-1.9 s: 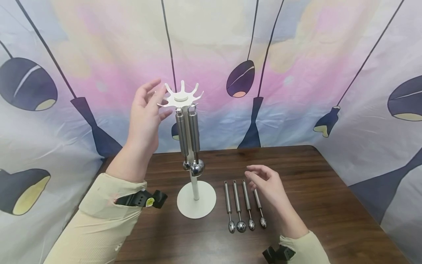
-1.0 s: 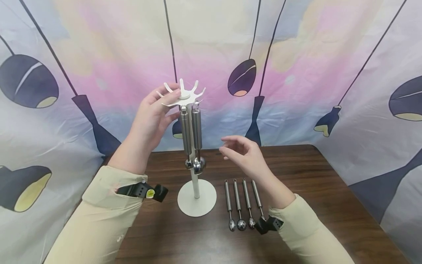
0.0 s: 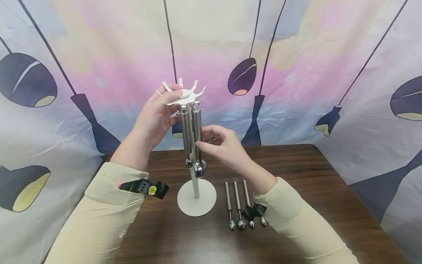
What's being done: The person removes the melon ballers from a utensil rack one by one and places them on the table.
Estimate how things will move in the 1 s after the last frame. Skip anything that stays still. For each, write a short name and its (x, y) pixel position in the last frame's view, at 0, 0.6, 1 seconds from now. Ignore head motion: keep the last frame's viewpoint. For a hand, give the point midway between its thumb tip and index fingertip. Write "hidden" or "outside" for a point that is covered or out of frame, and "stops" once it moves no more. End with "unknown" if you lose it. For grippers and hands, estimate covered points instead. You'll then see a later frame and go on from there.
large steel melon baller: (198, 139) (208, 135) (225, 144)
right hand: (191, 139) (200, 135) (218, 145)

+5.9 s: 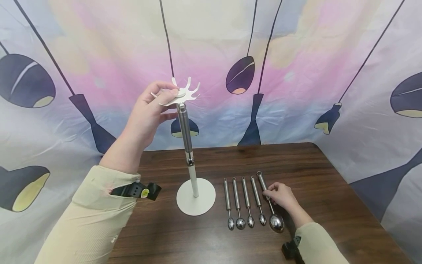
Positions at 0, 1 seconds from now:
right hand: (262, 193) (252, 178)

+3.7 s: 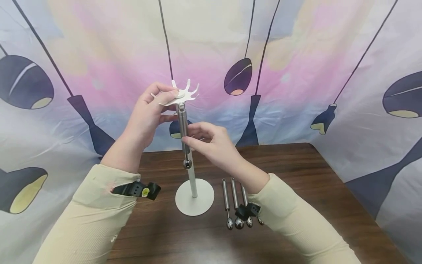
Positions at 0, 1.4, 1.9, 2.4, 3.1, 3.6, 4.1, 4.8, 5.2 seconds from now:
small steel melon baller: (185, 136) (212, 144) (226, 149) (237, 154) (250, 167) (256, 177) (266, 182) (279, 189) (281, 192)
right hand: (178, 136) (206, 143) (221, 147) (232, 151) (245, 161) (250, 171) (259, 175) (273, 181) (276, 184)

